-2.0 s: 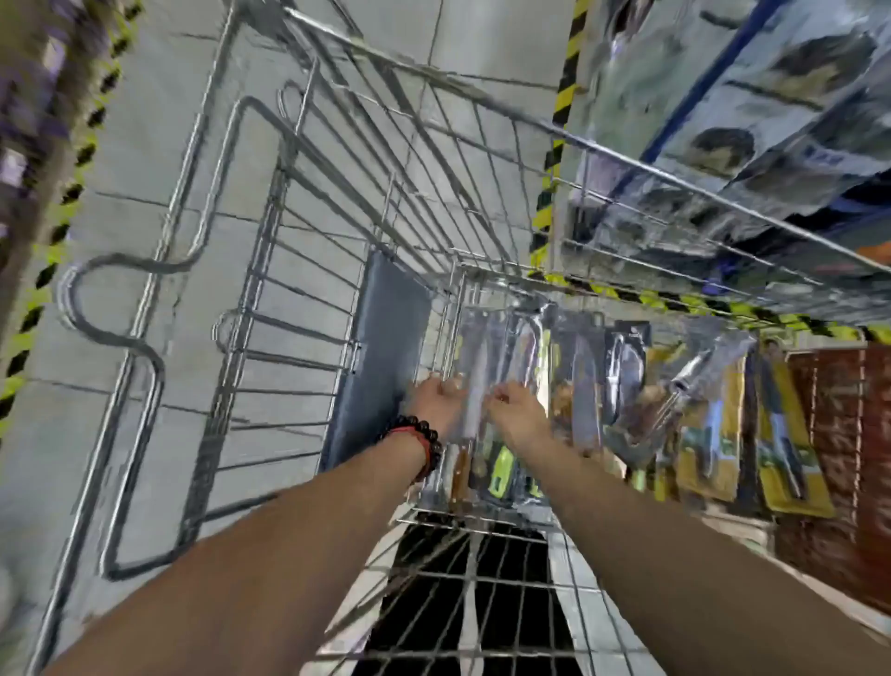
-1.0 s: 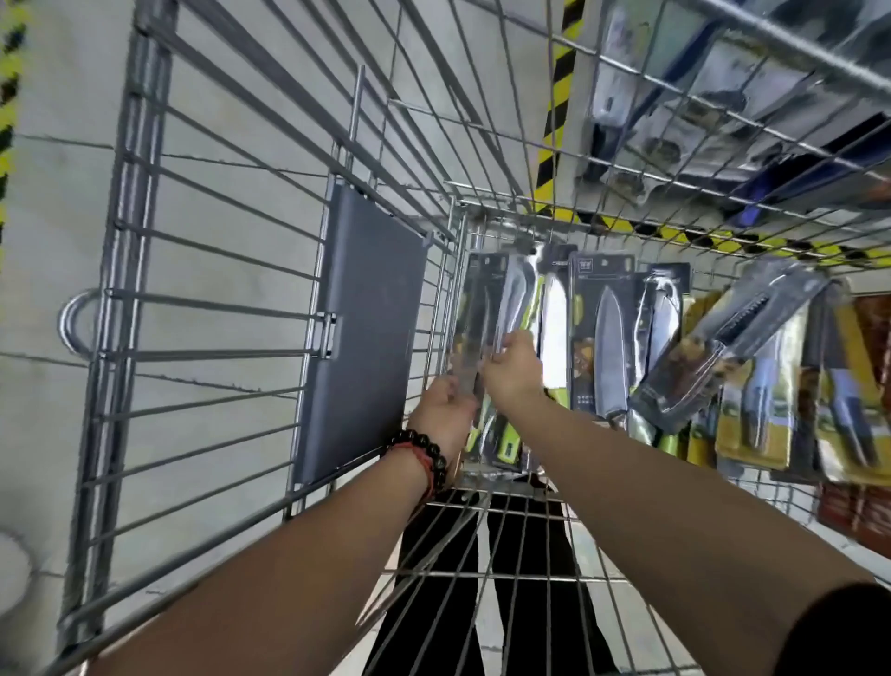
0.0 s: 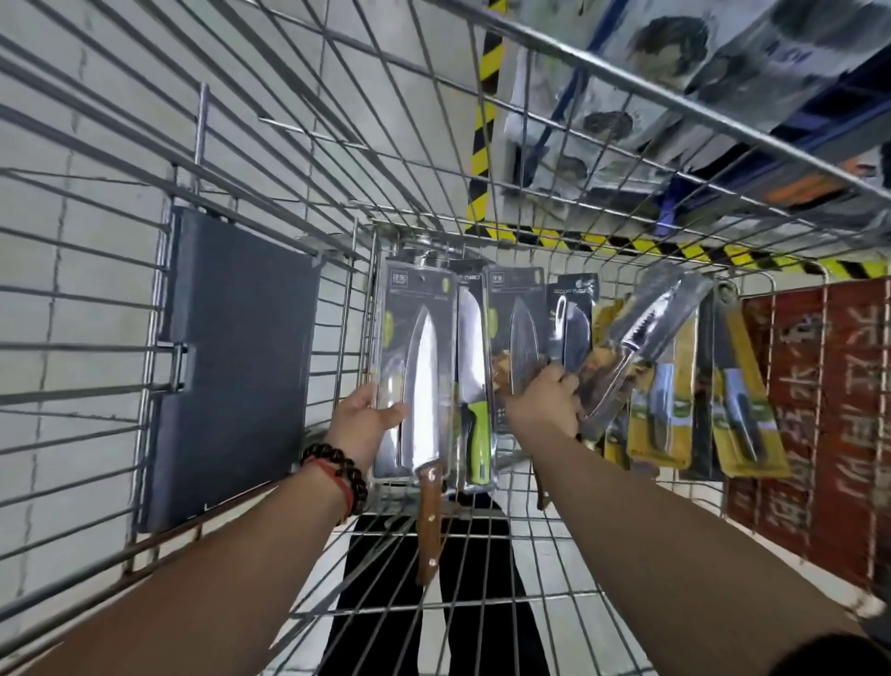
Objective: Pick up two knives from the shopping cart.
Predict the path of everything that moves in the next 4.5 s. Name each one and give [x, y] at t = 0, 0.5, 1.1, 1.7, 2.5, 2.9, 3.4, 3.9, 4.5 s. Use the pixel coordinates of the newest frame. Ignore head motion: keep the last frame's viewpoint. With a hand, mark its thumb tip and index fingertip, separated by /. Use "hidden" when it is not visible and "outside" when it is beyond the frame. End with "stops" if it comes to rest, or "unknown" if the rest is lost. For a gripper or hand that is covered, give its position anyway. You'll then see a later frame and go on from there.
packaged chef knife with wooden handle: [522, 365] [520, 368] [539, 349] [447, 395] [378, 377] [401, 388] [411, 356] stops
green-handled knife in black package: hidden hidden hidden hidden hidden [460, 381] [473, 382] [474, 378] [494, 362]
green-handled knife in black package: [473, 383] [473, 383] [473, 383] [478, 373] [481, 364] [500, 378] [530, 383] [563, 389] [577, 401]
green-handled knife in black package: hidden hidden hidden hidden hidden [545, 341] [533, 362] [521, 383] [521, 383]
left hand: [409, 404]/[389, 375] [402, 400]/[383, 377] [396, 395]/[391, 369] [437, 381]/[399, 368] [375, 397]/[371, 393] [397, 384]/[395, 380] [414, 379]/[394, 351] [478, 394]/[482, 386] [483, 365]/[489, 361]
right hand: [509, 399]/[554, 374] [496, 408]/[540, 356] [544, 370]/[541, 368] [454, 382]/[464, 363] [432, 407]/[439, 376] [473, 419]/[462, 383] [508, 425]/[493, 386] [537, 405]/[579, 359] [574, 399]/[592, 387]

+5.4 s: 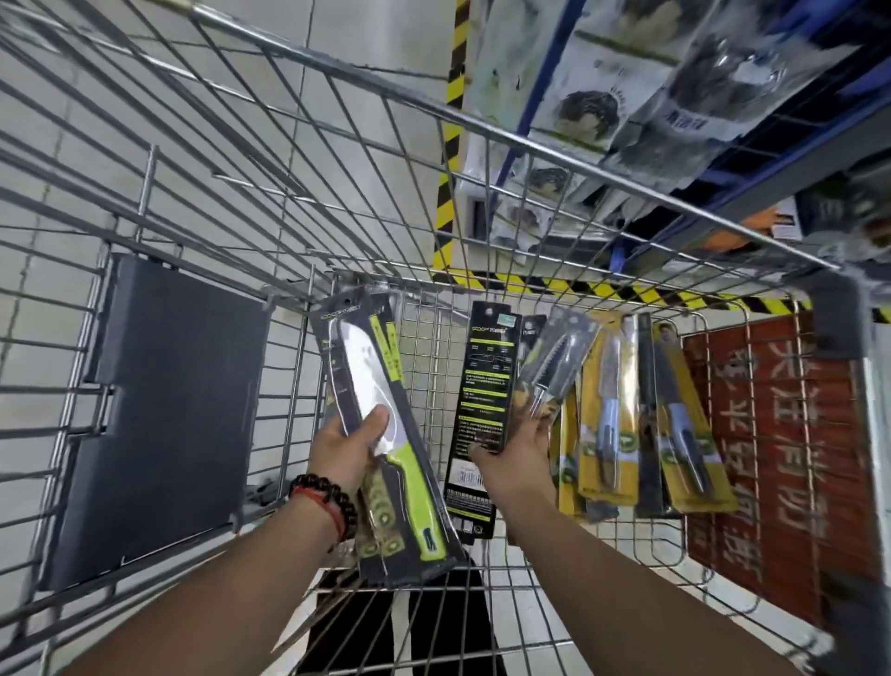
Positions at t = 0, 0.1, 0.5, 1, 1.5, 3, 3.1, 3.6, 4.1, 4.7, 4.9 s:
green-handled knife in black package: [373, 446] [362, 446] [356, 444] [381, 448] [408, 452] hidden hidden hidden hidden hidden hidden
green-handled knife in black package: [390, 439] [384, 439] [384, 431] [405, 430] [424, 453] hidden hidden hidden hidden hidden hidden
green-handled knife in black package: [483, 418] [480, 419] [481, 419] [439, 431] [458, 441] [419, 453] [420, 451] [460, 456] [390, 443] [352, 443] [401, 424]
green-handled knife in black package: [520, 412] [520, 412] [520, 412] [520, 412] [520, 412] [524, 443] [547, 460] [592, 481] [446, 455] [404, 440] [443, 438]
blue paring knife in yellow package: [610, 407] [610, 407] [610, 407] [610, 407] [610, 407] [610, 407] [610, 407] [610, 407] [610, 407] [575, 377] [601, 390]
small serrated knife in grey package: [550, 374] [550, 374] [550, 374] [550, 374] [550, 374] [550, 374] [550, 374] [550, 374] [550, 374] [518, 387] [555, 398]
left hand: [392, 401]/[371, 401] [387, 406]/[364, 407] [396, 403]/[361, 397] [421, 399]/[405, 403] [424, 392]/[416, 402] [430, 430]/[421, 428] [428, 422]/[410, 428] [475, 428]/[461, 427] [452, 419]/[426, 428] [409, 406]/[376, 408] [455, 410]/[422, 424]
right hand: [473, 445]/[516, 419] [468, 444]/[515, 419] [488, 440]/[520, 418] [424, 436]/[429, 412] [442, 462]/[445, 433] [522, 472]/[547, 494] [549, 479]/[579, 496] [585, 520]/[609, 477] [437, 495]/[463, 439] [480, 449]/[479, 426] [519, 440]/[515, 436]

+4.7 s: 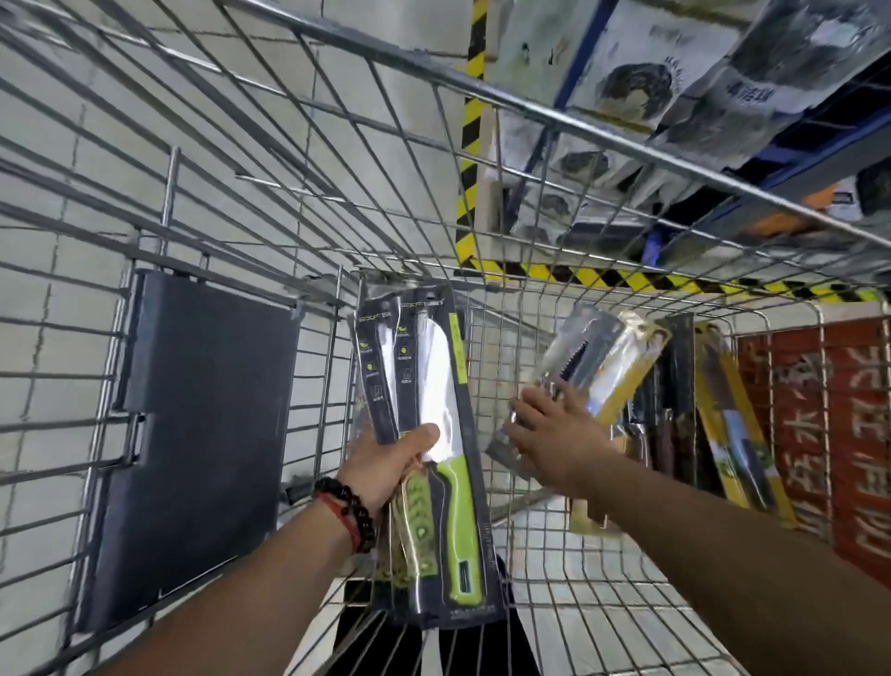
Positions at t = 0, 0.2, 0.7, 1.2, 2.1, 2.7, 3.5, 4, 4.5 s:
green-handled knife in black package: [386, 453] [436, 432] hidden hidden hidden hidden hidden hidden hidden
green-handled knife in black package: [443, 453] [484, 451] [494, 424] [469, 422] [488, 428] stops
blue paring knife in yellow package: [620, 379] [649, 394] [599, 406] [599, 406] [594, 450] [516, 455] [535, 465] [533, 458] [514, 450]
blue paring knife in yellow package: hidden hidden hidden hidden hidden [603, 425] [616, 454] [559, 481] [531, 477]
blue paring knife in yellow package: hidden hidden hidden hidden hidden [640, 459] [640, 459] [640, 459] [614, 462]
small serrated knife in grey package: [557, 390] [598, 401] [549, 404] [549, 404] [549, 404] [549, 404] [549, 404] hidden hidden
left hand: [447, 417]/[408, 414] [495, 419]/[456, 430] [493, 404]/[435, 373] [487, 414]/[476, 381] [635, 429]/[560, 408] [546, 434]/[500, 416] [568, 439]/[516, 419] [583, 423]/[558, 416] [542, 433]/[494, 416]
right hand: [518, 456]/[514, 430] [561, 448]/[554, 441] [491, 431]/[522, 410] [552, 421]/[566, 415] [618, 483]/[612, 480] [570, 471]/[609, 416] [599, 476]/[624, 440] [551, 472]/[552, 435] [575, 469]/[616, 435]

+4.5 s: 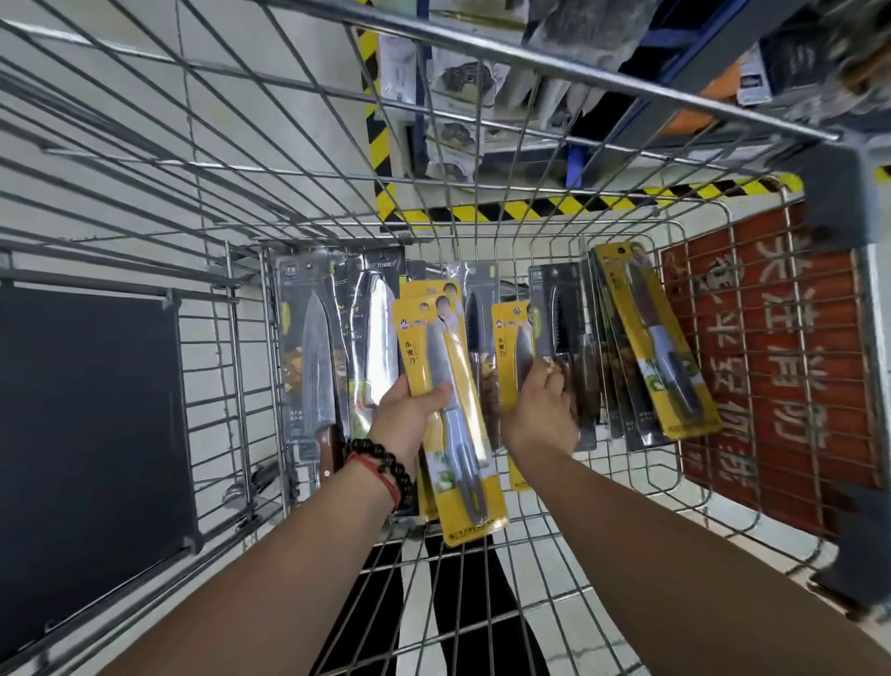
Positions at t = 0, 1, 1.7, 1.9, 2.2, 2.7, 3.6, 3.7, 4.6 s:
blue paring knife in yellow package: [451, 421] [459, 405] hidden hidden hidden hidden hidden hidden hidden
blue paring knife in yellow package: [518, 390] [498, 411] [488, 413] [485, 416] [483, 420] hidden hidden hidden hidden
blue paring knife in yellow package: [659, 342] [659, 342] [654, 334] [661, 326] [520, 406] [446, 411] [489, 363] [490, 359] [524, 325]
small serrated knife in grey package: hidden [572, 343] [572, 343] [572, 343] [572, 343] [572, 343] [594, 328] [595, 329] [589, 351]
left hand: [451, 374]/[410, 368] [460, 348]/[495, 366] [483, 360]/[433, 362] [487, 363]/[458, 361] [499, 349]/[462, 358] [476, 365]/[459, 367] [509, 335]/[450, 331] [507, 334]/[451, 331] [549, 342]/[548, 342]
right hand: [504, 404]/[541, 363] [494, 407]/[486, 385] [631, 394]/[650, 328] [661, 367]/[677, 317] [540, 434]/[546, 369] [467, 444]/[453, 399] [562, 407]/[554, 366] [561, 402]/[553, 364] [584, 405]/[592, 348]

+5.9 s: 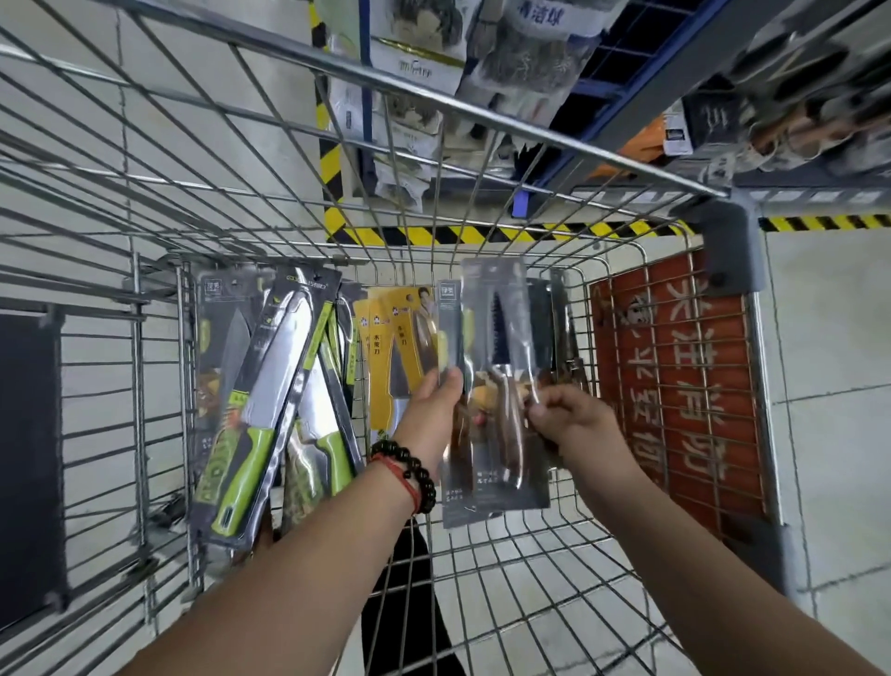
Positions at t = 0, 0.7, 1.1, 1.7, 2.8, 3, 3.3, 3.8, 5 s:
small serrated knife in grey package: [503, 386] [450, 407] [443, 403] [426, 419] hidden hidden hidden hidden hidden
small serrated knife in grey package: [557, 362] [550, 375] [542, 372] [446, 419] [441, 412] [438, 411] [429, 411] [411, 423] [415, 431]
small serrated knife in grey package: hidden [505, 370] [505, 370] [505, 370] [493, 404] [496, 404] [484, 414] [450, 433] [457, 444]
left hand: [468, 349]/[456, 354] [460, 360]/[433, 366] [450, 352]/[409, 356] [446, 369]/[413, 381] [448, 360]/[400, 355] [452, 356]/[408, 351] [441, 344]/[438, 368] [440, 366]/[424, 367] [436, 384]/[428, 377]
right hand: [530, 412]/[526, 417] [558, 408]/[566, 338] [524, 383]/[571, 336] [447, 385]/[454, 379] [461, 411]/[516, 359] [473, 410]/[524, 362] [463, 413]/[504, 369] [492, 378]/[478, 402] [539, 379]/[552, 370]

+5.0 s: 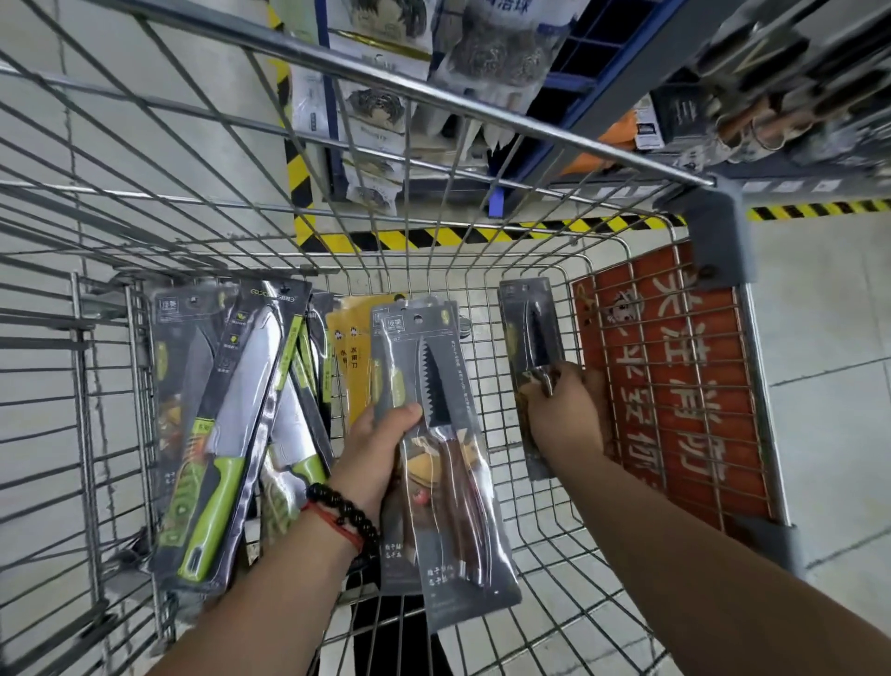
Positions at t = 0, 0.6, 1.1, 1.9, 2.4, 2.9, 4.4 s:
packaged chef knife with wooden handle: [181, 404] [181, 404] [181, 404] [181, 404] [181, 404] [199, 437] [188, 455]
green-handled knife in black package: [234, 432] [234, 432] [234, 432] [234, 432] [235, 418] [298, 438] [266, 433]
blue paring knife in yellow package: [359, 369] [359, 369] [359, 369] [388, 413] [365, 407] stops
small serrated knife in grey package: [400, 449] [471, 379] [445, 383] [477, 388] stops
small serrated knife in grey package: [445, 460] [510, 381] [495, 386] [508, 387] stops
left hand: [419, 398]/[410, 390] [540, 326]/[502, 336] [492, 370]/[466, 331] [348, 408]/[358, 386] [192, 486]/[197, 455] [198, 518]/[201, 491] [162, 558]/[201, 612]
right hand: [527, 384]/[540, 374] [528, 374]/[547, 353] [530, 399]/[560, 356] [396, 457]/[396, 409] [211, 473]/[217, 426] [263, 485]/[275, 462] [180, 519]/[224, 475]

